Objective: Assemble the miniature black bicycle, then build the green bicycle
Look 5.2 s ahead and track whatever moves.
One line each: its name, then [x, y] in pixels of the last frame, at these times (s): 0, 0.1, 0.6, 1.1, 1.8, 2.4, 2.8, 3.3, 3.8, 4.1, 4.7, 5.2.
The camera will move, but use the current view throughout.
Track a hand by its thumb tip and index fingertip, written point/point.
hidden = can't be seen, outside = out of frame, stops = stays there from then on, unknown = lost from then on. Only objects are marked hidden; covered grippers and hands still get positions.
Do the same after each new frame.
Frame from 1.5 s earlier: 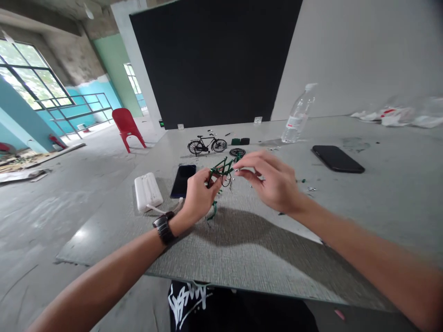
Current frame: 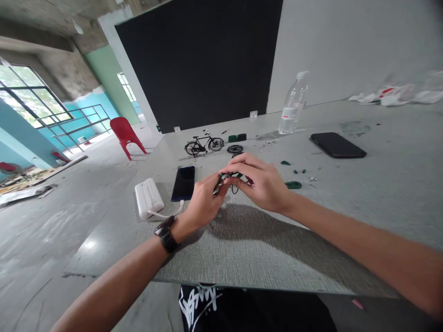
green miniature bicycle frame: [227, 178] [228, 180] [227, 180] [230, 183] [234, 189] [233, 188] [233, 188] [233, 189] [234, 189] [234, 190] [232, 184] [231, 184]
green miniature chain guard: [293, 185] [293, 185] [293, 185] [283, 174] [235, 176] [229, 177] [229, 178] [229, 178] [229, 178] [230, 179] [226, 174] [227, 174]
left hand: [229, 181]/[229, 187] [227, 178]/[229, 183] [219, 169]/[227, 175] [225, 173]/[231, 179] [240, 186]/[233, 194] [231, 177]/[234, 187] [230, 180]/[229, 191] [230, 180]/[227, 193] [230, 179]/[229, 194] [230, 181]/[227, 195] [226, 172]/[232, 184] [226, 173]/[229, 187]
right hand: [227, 177]/[221, 173] [227, 176]/[222, 169] [288, 180]/[288, 175] [285, 175]/[285, 172] [226, 175]/[236, 172] [228, 173]/[234, 173] [231, 175]/[236, 177] [231, 178]/[226, 176] [233, 178]/[227, 181] [232, 182]/[224, 182] [236, 161]/[233, 169] [233, 173]/[229, 171]

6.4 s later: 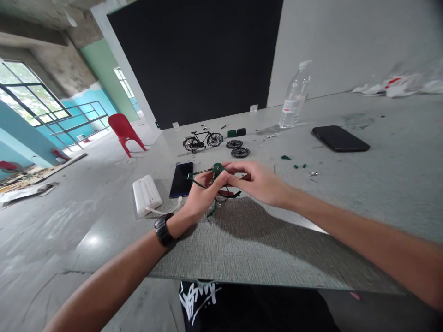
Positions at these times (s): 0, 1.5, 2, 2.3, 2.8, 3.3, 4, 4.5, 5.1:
green miniature chain guard: [219, 171] [216, 171] [221, 174] [221, 175] [224, 176] [226, 178] [228, 179] [229, 179] [230, 181]
left hand: [231, 173]/[233, 170] [228, 168]/[228, 174] [232, 172]/[230, 182] [234, 174]/[232, 184] [234, 177]/[232, 184] [236, 180]/[234, 184] [236, 182]/[235, 185] stops
right hand: [221, 178]/[213, 175] [230, 194]/[229, 202] [233, 197]/[228, 200] [232, 199]/[228, 201] [231, 199]/[229, 201] [229, 198]/[230, 202] [227, 198]/[228, 202] [227, 199]/[228, 201] [227, 199]/[220, 196]

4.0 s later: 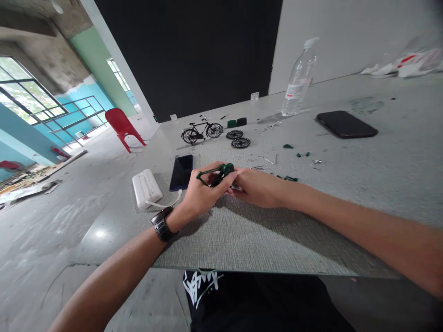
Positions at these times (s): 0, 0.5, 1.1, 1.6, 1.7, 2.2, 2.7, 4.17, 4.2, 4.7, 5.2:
green miniature bicycle frame: [217, 174] [218, 175] [219, 177] [222, 181] [222, 181] [227, 185] [227, 185] [210, 172] [210, 172] [213, 172] [214, 173]
green miniature chain guard: [228, 170] [230, 170] [231, 173] [234, 175] [234, 175] [237, 181] [238, 181] [217, 160] [216, 160] [217, 160] [218, 165]
left hand: [237, 173]/[236, 176] [237, 174]/[235, 175] [238, 176]/[237, 176] [240, 180]/[240, 179] [240, 181]/[240, 180] [243, 188]/[246, 181] [242, 189]/[246, 181] [228, 160]/[226, 164] [226, 158]/[224, 164] [226, 157]/[225, 166] [217, 149]/[217, 169]
right hand: [228, 190]/[229, 194] [228, 190]/[229, 192] [228, 190]/[221, 188] [230, 192]/[227, 192] [231, 192]/[227, 190] [230, 192]/[219, 187] [230, 192]/[219, 185] [232, 160]/[226, 157] [232, 158]/[227, 156] [222, 168]/[228, 170] [218, 170]/[226, 173]

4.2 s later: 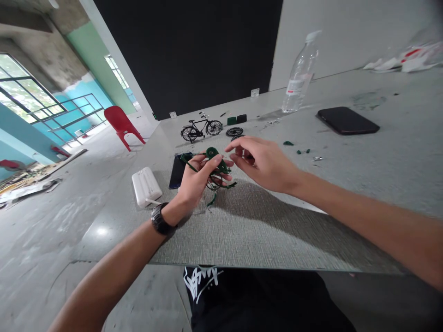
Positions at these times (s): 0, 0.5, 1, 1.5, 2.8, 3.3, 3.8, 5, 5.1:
green miniature chain guard: [215, 157] [217, 157] [218, 162] [221, 154] [224, 161] [224, 163] [210, 155] [225, 167] [225, 167]
left hand: [225, 155]/[224, 161] [226, 154]/[225, 164] [216, 146]/[217, 166] [196, 139]/[223, 156] [217, 147]/[228, 167] [233, 162]/[228, 164] [216, 152]/[211, 161] [231, 165]/[227, 172] [231, 164]/[227, 172]
right hand: [231, 155]/[227, 153] [222, 165]/[227, 167] [217, 168]/[226, 170] [223, 157]/[226, 152] [223, 158]/[219, 151] [222, 163]/[225, 159] [217, 194]/[216, 184] [226, 163]/[232, 162] [226, 163]/[232, 161]

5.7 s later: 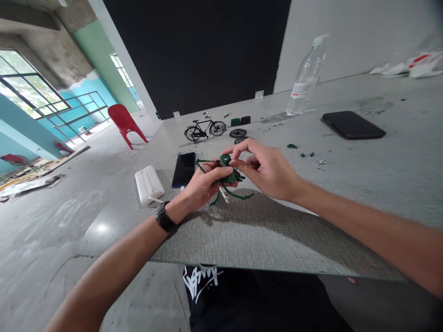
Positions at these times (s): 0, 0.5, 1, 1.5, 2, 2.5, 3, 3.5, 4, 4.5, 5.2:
green miniature bicycle frame: [219, 174] [222, 177] [221, 176] [217, 173] [217, 172] [211, 167] [210, 164] [218, 168] [220, 171] [222, 172] [216, 169]
green miniature chain guard: [229, 166] [234, 173] [233, 171] [227, 167] [227, 166] [221, 159] [217, 156] [226, 162] [230, 167] [232, 169] [226, 164]
small green pedal crank: hidden hidden hidden hidden hidden hidden hidden [284, 170] [231, 160] [229, 162] [228, 158]
left hand: [238, 166]/[236, 167] [245, 181]/[238, 175] [246, 178]/[239, 173] [239, 172]/[234, 166] [239, 171]/[234, 167] [233, 163]/[227, 160] [229, 160]/[224, 158] [237, 167]/[233, 163] [241, 174]/[237, 172] [244, 175]/[238, 177] [232, 168]/[228, 160]
right hand: [229, 163]/[237, 162] [230, 160]/[236, 160] [230, 156]/[229, 157] [227, 164]/[221, 158] [228, 162]/[221, 157] [254, 131]/[254, 129] [278, 168]/[281, 164] [281, 172]/[290, 172] [231, 154]/[231, 155] [226, 159]/[232, 160] [226, 156]/[235, 159]

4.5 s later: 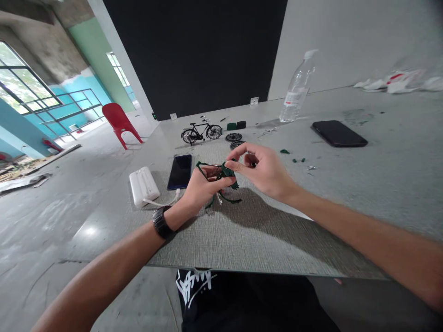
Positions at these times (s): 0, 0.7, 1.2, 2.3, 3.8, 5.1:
green miniature chain guard: [228, 172] [222, 167] [220, 165] [222, 166] [222, 167] [227, 169]
left hand: [239, 178]/[233, 180] [228, 171]/[225, 163] [224, 171]/[222, 161] [234, 169]/[225, 167] [235, 170]/[226, 169] [238, 174]/[233, 174]
right hand: [223, 162]/[229, 163] [223, 159]/[231, 162] [220, 164]/[225, 162] [233, 166]/[220, 163] [225, 169]/[219, 163] [228, 161]/[228, 151]

